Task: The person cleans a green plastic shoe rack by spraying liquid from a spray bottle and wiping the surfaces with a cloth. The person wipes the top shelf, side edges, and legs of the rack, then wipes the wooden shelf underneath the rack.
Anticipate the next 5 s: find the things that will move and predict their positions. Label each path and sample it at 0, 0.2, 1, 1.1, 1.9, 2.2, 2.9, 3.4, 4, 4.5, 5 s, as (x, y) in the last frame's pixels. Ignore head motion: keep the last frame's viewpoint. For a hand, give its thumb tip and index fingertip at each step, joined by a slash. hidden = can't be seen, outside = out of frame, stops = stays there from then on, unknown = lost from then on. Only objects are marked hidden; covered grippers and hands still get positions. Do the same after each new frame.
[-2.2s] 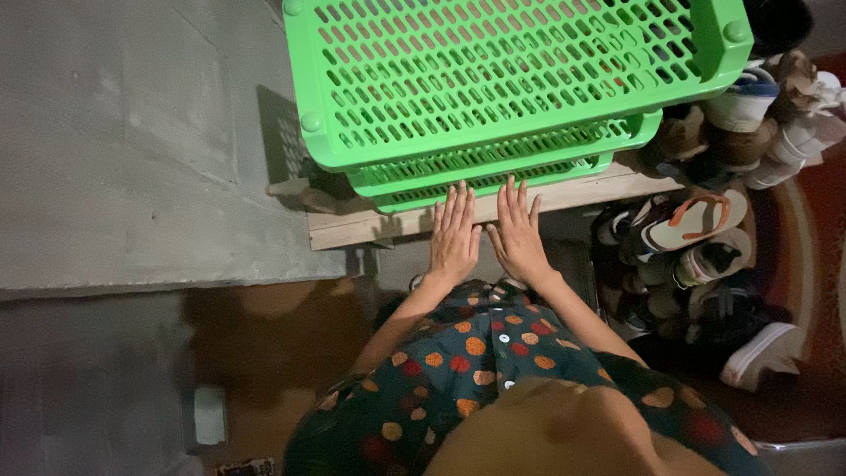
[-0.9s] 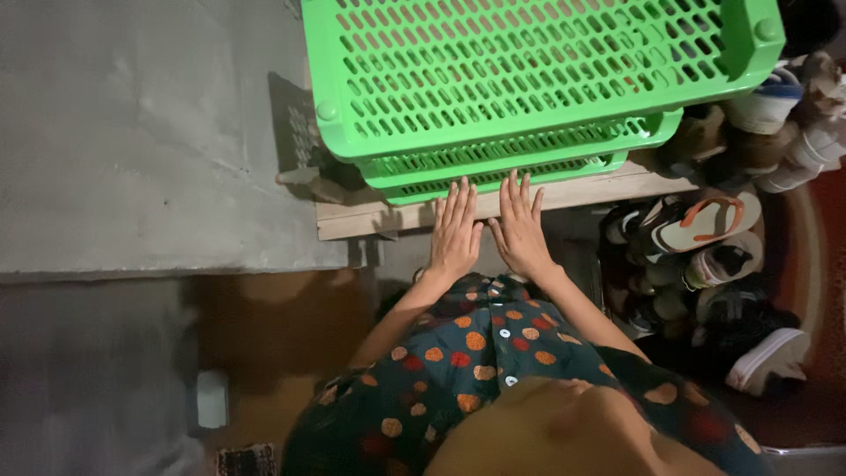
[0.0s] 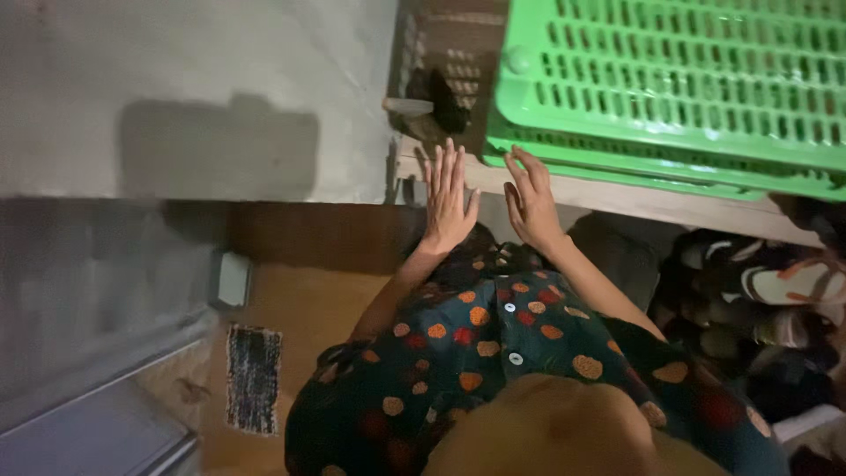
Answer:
clear spray bottle with orange nozzle: (418, 120) (418, 120) (420, 125) (418, 122) (442, 171) (472, 189) (639, 189) (682, 187) (553, 167) (496, 155) (542, 137)
dark gray cloth: (443, 100) (443, 100) (440, 91) (439, 90) (504, 177) (606, 175) (741, 103) (733, 85) (733, 79) (739, 62) (739, 38)
left hand: (478, 186)/(460, 147) (467, 181)/(442, 150) (440, 121)/(421, 110) (438, 121)/(420, 107) (458, 189)/(455, 178) (483, 208)/(476, 179) (605, 212)/(602, 142) (621, 214)/(626, 155) (539, 203)/(540, 152) (498, 183)/(494, 151) (535, 178)/(523, 130)
right hand: (510, 186)/(507, 156) (488, 187)/(479, 161) (459, 155)/(452, 127) (454, 160)/(457, 133) (521, 201)/(522, 185) (578, 197)/(648, 192) (799, 93)/(817, 42) (739, 114)/(731, 96) (804, 51)/(783, 67) (688, 120)/(787, 28) (704, 98)/(776, 3)

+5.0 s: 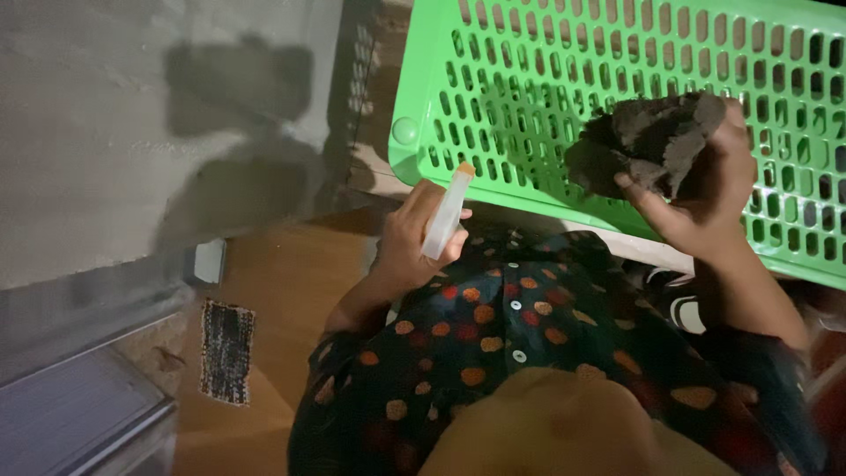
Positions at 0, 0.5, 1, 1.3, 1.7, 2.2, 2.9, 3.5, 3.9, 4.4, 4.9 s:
clear spray bottle with orange nozzle: (443, 226) (450, 225) (453, 212) (463, 211) (465, 208) (464, 214) (445, 211) (462, 224) (477, 220) (453, 216) (471, 239)
dark gray cloth: (645, 145) (615, 151) (528, 82) (506, 122) (532, 51) (520, 172) (522, 180) (530, 170) (553, 158) (534, 179) (541, 164)
left hand: (464, 231)/(458, 184) (472, 231)/(462, 179) (464, 215)/(480, 169) (481, 209)/(482, 174) (482, 213)/(484, 169) (485, 217)/(485, 176) (454, 212)/(462, 171) (476, 227)/(488, 196) (487, 227)/(502, 192) (449, 229)/(468, 175) (461, 255)/(502, 210)
right hand: (625, 179)/(686, 113) (625, 169)/(631, 115) (520, 146)/(521, 55) (512, 147)/(483, 118) (535, 63)/(519, 60) (514, 184)/(504, 186) (537, 193)/(506, 183) (565, 156)/(547, 155) (602, 151)/(594, 133) (581, 199)/(585, 192) (569, 170)/(562, 138)

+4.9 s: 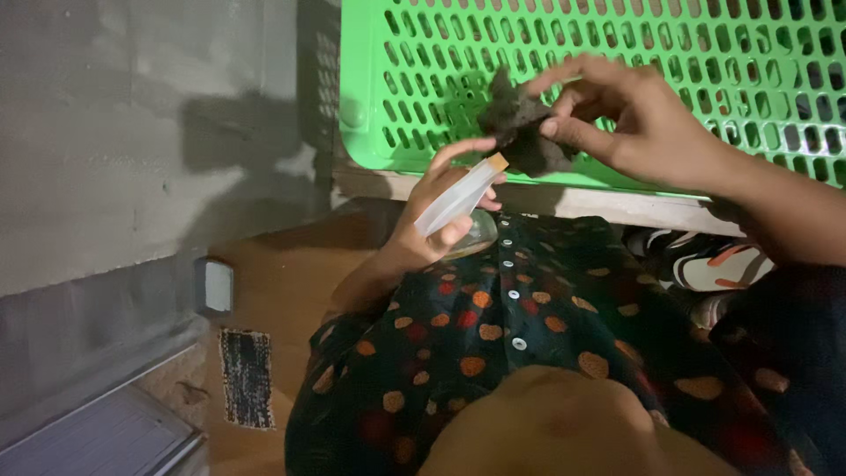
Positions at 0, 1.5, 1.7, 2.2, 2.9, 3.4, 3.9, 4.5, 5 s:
clear spray bottle with orange nozzle: (463, 212) (442, 195) (445, 202) (440, 183) (428, 210) (423, 215) (436, 200) (414, 209) (420, 204)
dark gray cloth: (525, 128) (529, 170) (529, 135) (535, 96) (538, 136) (538, 127) (508, 138) (522, 116) (561, 4)
left hand: (453, 227)/(491, 180) (442, 199)/(458, 149) (436, 211)/(441, 123) (434, 197)/(444, 120) (427, 217)/(447, 168) (434, 212)/(434, 187) (458, 191)/(443, 147) (432, 198)/(434, 163) (445, 205)/(437, 171)
right hand: (554, 131)/(543, 99) (560, 153)/(547, 151) (573, 124)/(562, 128) (592, 80)/(592, 76) (578, 116)/(599, 68) (552, 174)/(495, 148) (516, 152)/(475, 154) (548, 116)/(510, 130) outside

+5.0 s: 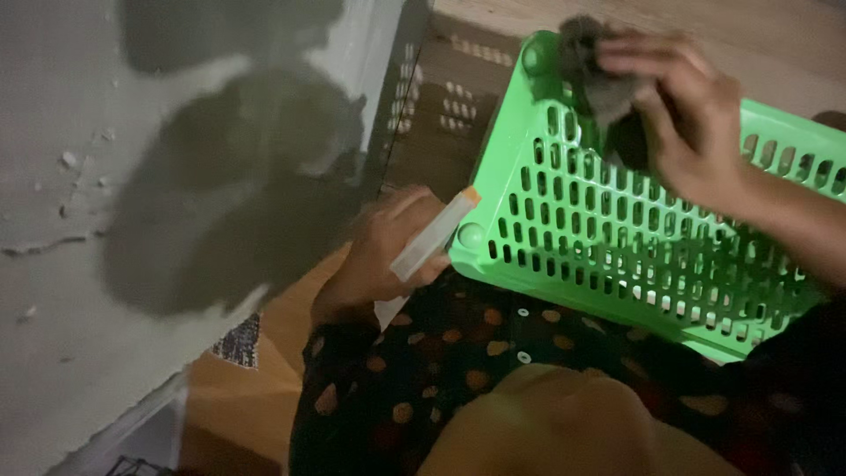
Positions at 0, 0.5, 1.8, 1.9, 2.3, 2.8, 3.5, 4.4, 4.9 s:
clear spray bottle with orange nozzle: (426, 246) (416, 252) (418, 255) (418, 257) (427, 267) (436, 235) (436, 240) (459, 236) (462, 206)
dark gray cloth: (605, 90) (523, 217) (554, 189) (549, 193) (521, 195) (564, 202) (550, 199) (595, 151) (584, 131)
left hand: (450, 253)/(449, 215) (438, 266)/(436, 210) (442, 267)/(437, 214) (440, 263)/(433, 215) (451, 271)/(448, 224) (450, 235)/(460, 193) (448, 240)/(463, 211) (476, 237)/(489, 187) (471, 199)/(484, 142)
right hand: (633, 78)/(608, 66) (509, 216)/(481, 215) (551, 205)/(525, 192) (542, 220)/(513, 213) (534, 210)/(481, 212) (572, 231)/(529, 223) (575, 231)/(535, 221) (626, 170)/(589, 158) (595, 158)/(565, 147)

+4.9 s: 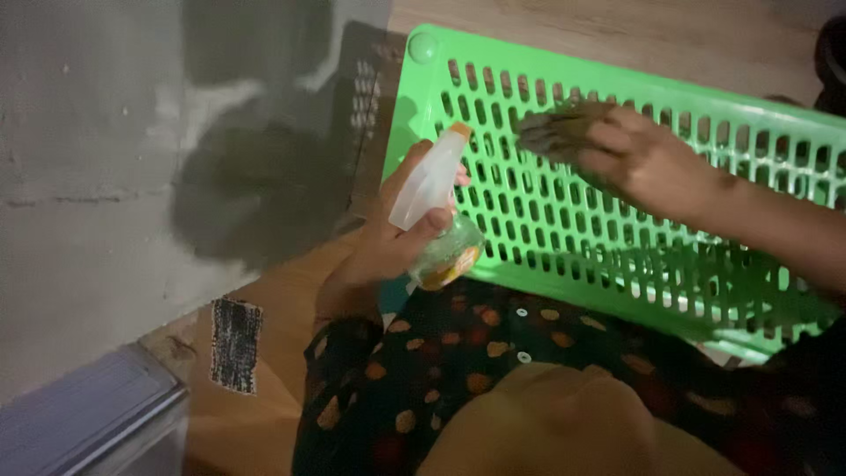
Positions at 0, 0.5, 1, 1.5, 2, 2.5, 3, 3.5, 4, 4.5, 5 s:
clear spray bottle with orange nozzle: (438, 218) (440, 216) (443, 221) (430, 258) (422, 257) (434, 257) (437, 254) (435, 251) (478, 194) (479, 188) (469, 194)
dark gray cloth: (555, 132) (489, 72) (553, 222) (516, 179) (547, 238) (534, 222) (520, 147) (574, 233) (568, 181) (574, 111) (628, 138)
left hand: (444, 211)/(453, 153) (463, 229)/(471, 157) (462, 218)/(474, 156) (443, 269)/(436, 185) (424, 284)/(421, 181) (443, 269)/(440, 183) (454, 249)/(453, 179) (451, 244)/(462, 182) (502, 203)/(504, 162) (507, 196)/(512, 160) (491, 198)/(508, 168)
right hand: (570, 157)/(538, 150) (555, 91)/(475, 70) (578, 204)/(549, 171) (539, 205)/(497, 192) (573, 296)/(548, 259) (561, 256)/(511, 242) (542, 155)/(508, 143) (618, 249)/(557, 256) (591, 152)/(538, 160) (595, 159)/(555, 130) (681, 159)/(655, 152)

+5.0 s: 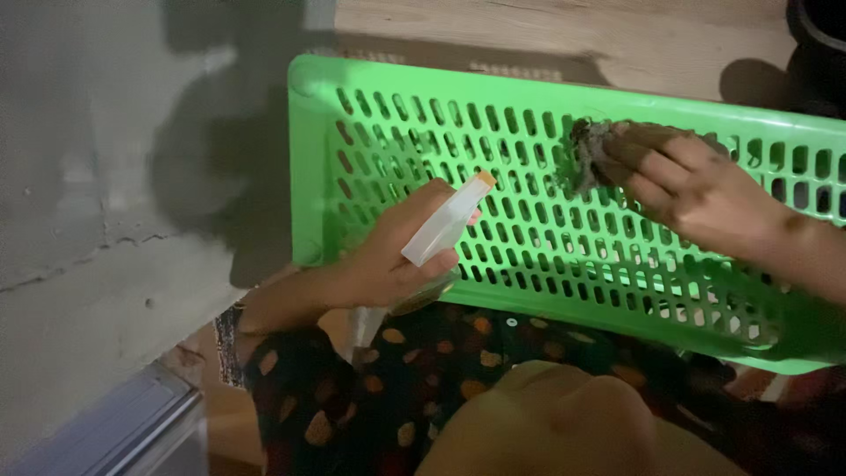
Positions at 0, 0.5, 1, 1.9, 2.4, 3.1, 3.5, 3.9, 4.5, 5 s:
clear spray bottle with orange nozzle: (435, 246) (432, 252) (421, 246) (466, 255) (463, 259) (495, 252) (490, 254) (478, 256) (463, 292) (448, 264)
dark gray cloth: (601, 155) (545, 118) (581, 226) (570, 176) (653, 139) (716, 142) (629, 298) (625, 214) (530, 224) (512, 230)
left hand: (455, 251)/(473, 214) (453, 250)/(477, 207) (437, 245)/(454, 201) (484, 249)/(495, 194) (481, 257)/(502, 214) (527, 249)/(540, 217) (521, 249)/(527, 219) (490, 262)/(497, 186) (472, 315)/(492, 238) (444, 263)/(465, 200)
right hand: (654, 175)/(628, 169) (607, 142)/(551, 118) (609, 260)/(562, 242) (609, 225)/(556, 205) (702, 189)/(665, 150) (762, 204)/(735, 150) (684, 302)/(642, 300) (692, 260)/(653, 219) (529, 242)/(500, 238) (515, 262)/(496, 246)

